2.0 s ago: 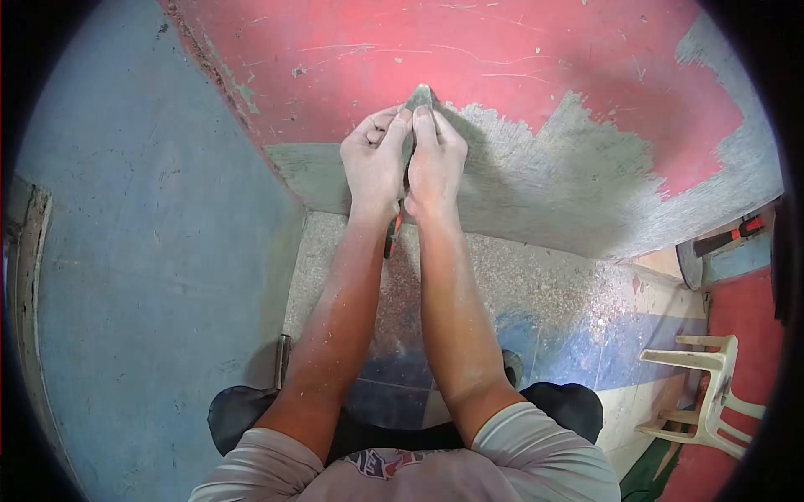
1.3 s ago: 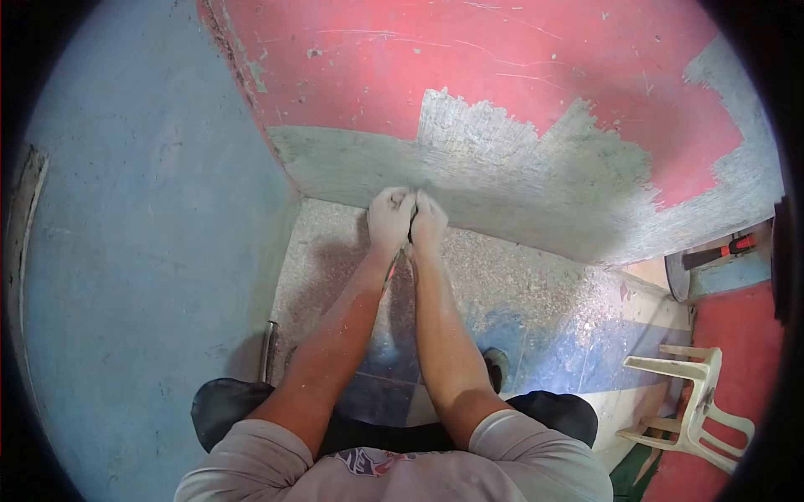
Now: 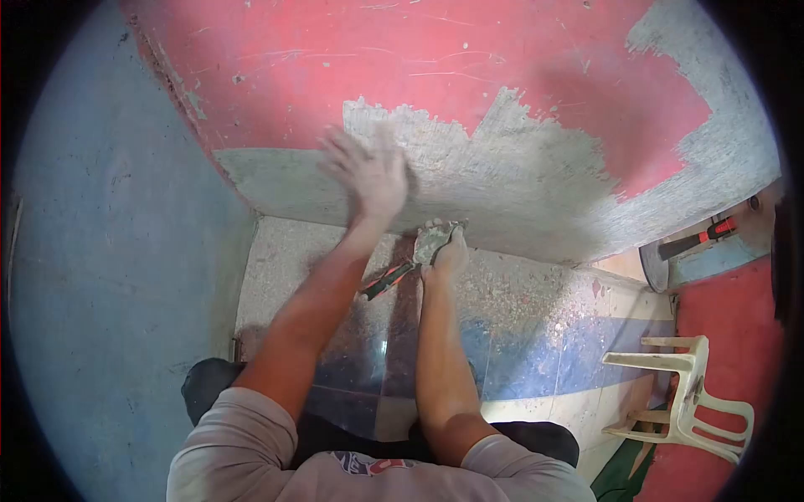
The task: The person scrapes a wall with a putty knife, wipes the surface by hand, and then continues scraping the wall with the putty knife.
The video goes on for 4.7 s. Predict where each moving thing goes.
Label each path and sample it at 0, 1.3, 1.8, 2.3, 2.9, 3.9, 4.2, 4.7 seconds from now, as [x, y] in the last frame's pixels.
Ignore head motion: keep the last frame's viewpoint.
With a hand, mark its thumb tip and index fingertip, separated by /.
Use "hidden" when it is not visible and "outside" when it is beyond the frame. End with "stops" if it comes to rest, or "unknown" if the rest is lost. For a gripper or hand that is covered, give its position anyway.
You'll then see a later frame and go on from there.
putty knife with black and orange handle: [420, 255] [339, 221] [340, 224] [326, 228] [324, 215] [328, 227] [324, 194] [324, 201]
left hand: [430, 166]/[425, 133] [340, 187]/[344, 178] [342, 186]/[352, 184] [329, 183]/[338, 182] [324, 169]/[332, 168] [326, 178]/[331, 178] [320, 146]/[329, 145] [322, 154]/[329, 151]
right hand: [459, 227]/[445, 220] [351, 171]/[346, 177] [354, 181]/[352, 180] [342, 178]/[340, 183] [339, 159]/[338, 171] [341, 172]/[341, 181] [337, 140]/[337, 151] [337, 143]/[338, 153]

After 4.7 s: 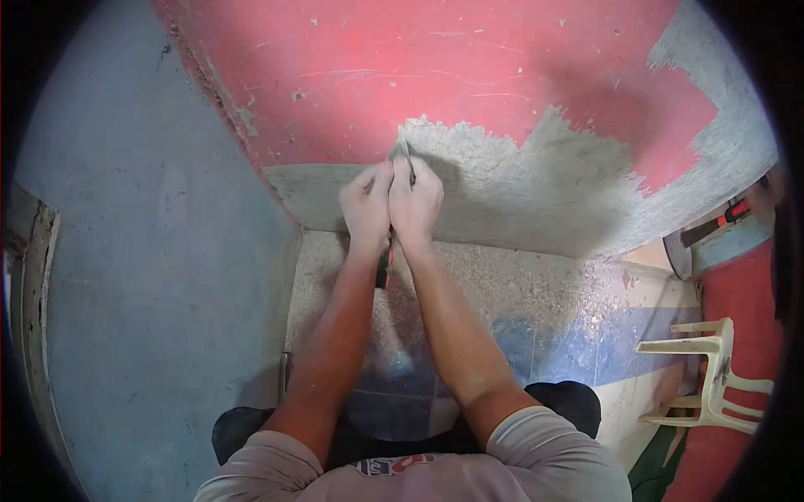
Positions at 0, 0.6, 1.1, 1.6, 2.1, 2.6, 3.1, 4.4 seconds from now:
putty knife with black and orange handle: [391, 213] [388, 236] [383, 223] [380, 212] [379, 214] [381, 225] [382, 230] [378, 236]
left hand: [386, 168]/[390, 166] [386, 196]/[390, 197] [380, 180]/[383, 178] [379, 160]/[387, 160] [375, 166]/[380, 162] [375, 178]/[378, 177] [380, 180]/[383, 178] [374, 194]/[376, 194]
right hand: [402, 158]/[400, 167] [397, 187]/[396, 196] [393, 173]/[392, 181] [395, 154]/[389, 162] [392, 157]/[390, 164] [393, 171]/[390, 177] [393, 173]/[392, 183] [387, 185]/[386, 196]

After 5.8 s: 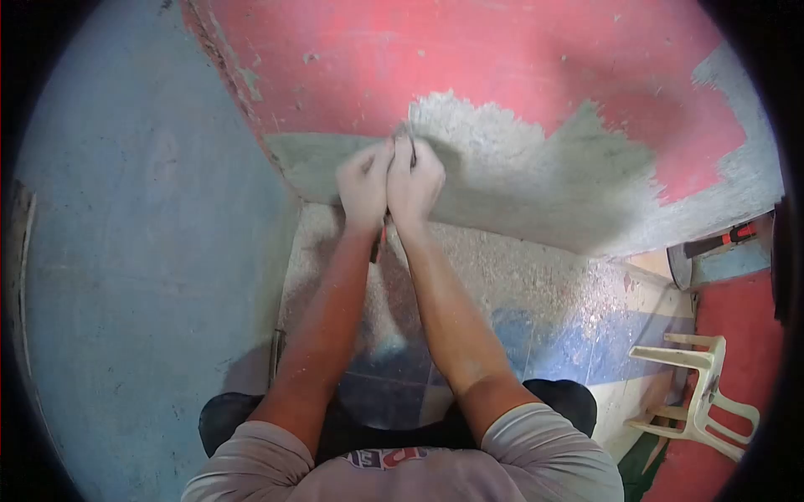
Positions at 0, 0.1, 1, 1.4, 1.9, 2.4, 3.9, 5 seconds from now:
putty knife with black and orange handle: [387, 195] [386, 195] [381, 199] [381, 196] [386, 210] [392, 193] [406, 186] [415, 170]
left hand: [388, 149]/[391, 149] [388, 154]/[392, 153] [382, 149]/[385, 149] [382, 145]/[384, 145] [386, 152]/[389, 152] [391, 139]/[392, 134] [407, 131]/[410, 131] [415, 111]/[420, 112]
right hand: [404, 137]/[402, 146] [404, 143]/[400, 151] [401, 139]/[396, 152] [401, 138]/[396, 153] [406, 143]/[400, 155] [412, 126]/[407, 139] [426, 121]/[420, 132] [436, 98]/[428, 116]

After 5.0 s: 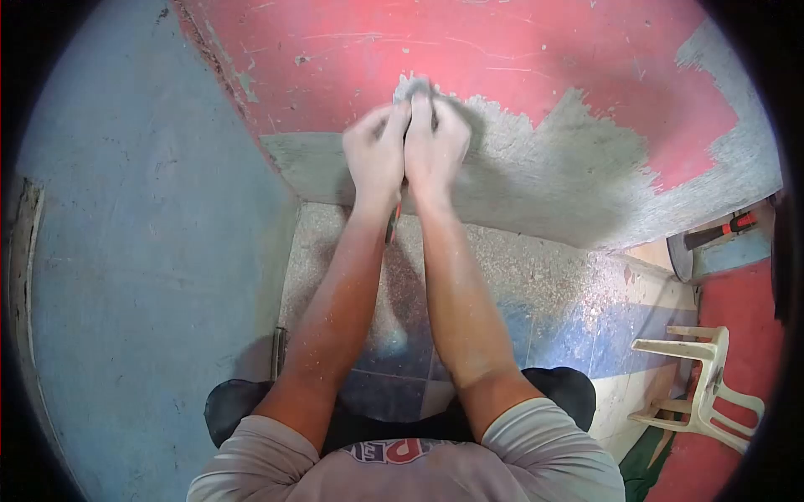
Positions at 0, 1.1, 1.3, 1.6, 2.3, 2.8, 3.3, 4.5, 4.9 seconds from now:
putty knife with black and orange handle: [404, 163] [395, 208] [389, 232] [373, 194] [369, 182] [367, 204] [367, 204] [369, 188] [368, 183]
left hand: [403, 106]/[408, 107] [390, 161]/[402, 166] [385, 186]/[392, 191] [373, 146]/[381, 149] [366, 138]/[371, 141] [365, 158]/[370, 159] [366, 164]/[369, 165] [366, 145]/[371, 146] [365, 136]/[373, 139]
right hand: [422, 93]/[416, 111] [406, 154]/[400, 172] [397, 177]/[395, 193] [386, 141]/[383, 161] [379, 128]/[376, 147] [380, 151]/[374, 168] [378, 154]/[375, 174] [380, 135]/[373, 156] [380, 129]/[373, 150]

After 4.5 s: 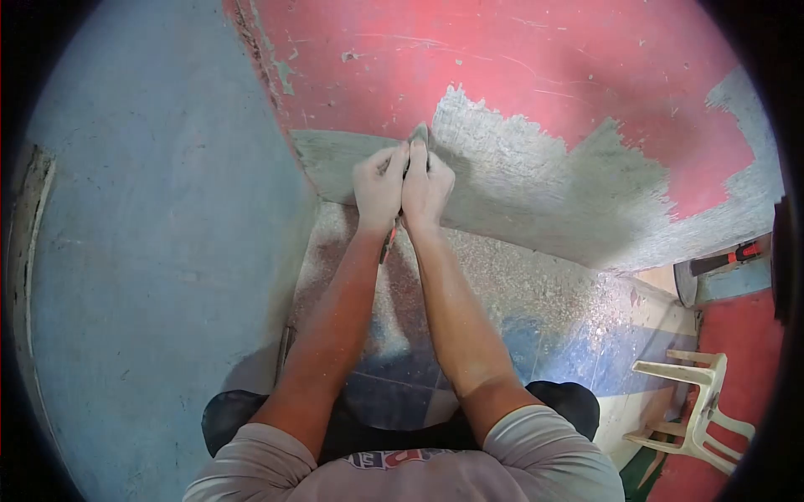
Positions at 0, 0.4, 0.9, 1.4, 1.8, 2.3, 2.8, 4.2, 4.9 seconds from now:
putty knife with black and orange handle: [402, 195] [403, 190] [404, 183] [398, 197] [402, 185] [401, 194] [399, 219] [413, 185] [404, 213]
left hand: [404, 151]/[407, 152] [404, 142]/[410, 146] [406, 136]/[408, 139] [402, 148]/[402, 150] [405, 137]/[405, 138] [405, 146]/[409, 147] [403, 178]/[405, 179] [412, 138]/[417, 143] [409, 159]/[410, 162]
right hand: [420, 143]/[408, 163] [421, 137]/[409, 157] [425, 126]/[414, 146] [416, 142]/[408, 161] [423, 129]/[416, 147] [423, 138]/[415, 155] [417, 170]/[411, 184] [429, 127]/[422, 144] [427, 150]/[417, 170]

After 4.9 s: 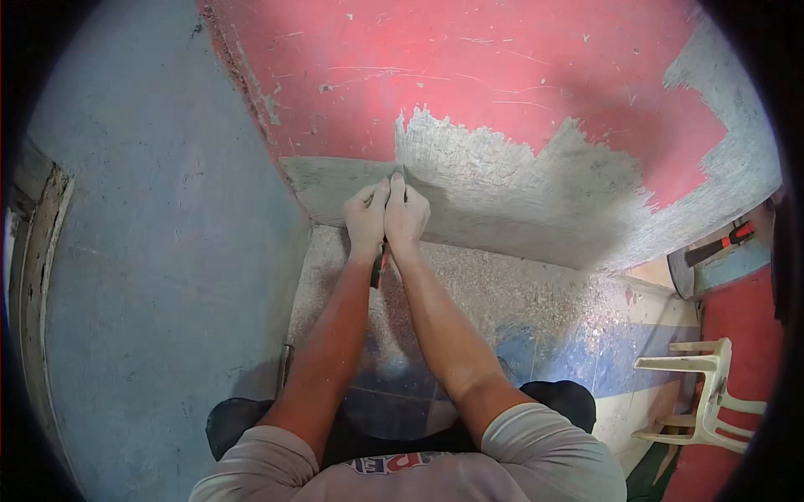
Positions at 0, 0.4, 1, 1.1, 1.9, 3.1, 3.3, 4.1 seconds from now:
putty knife with black and orange handle: [386, 228] [387, 211] [392, 212] [391, 194] [385, 214] [394, 180] [392, 210] [375, 225]
left hand: [387, 178]/[389, 181] [384, 165]/[389, 170] [391, 166]/[392, 169] [390, 143]/[398, 147] [387, 162]/[392, 166] [392, 130]/[400, 132] [393, 154]/[399, 157] [376, 187]/[381, 176]
right hand: [402, 169]/[396, 188] [401, 156]/[396, 174] [407, 156]/[403, 177] [411, 133]/[394, 157] [405, 152]/[393, 173] [410, 121]/[399, 144] [409, 147]/[400, 168] [387, 181]/[380, 184]

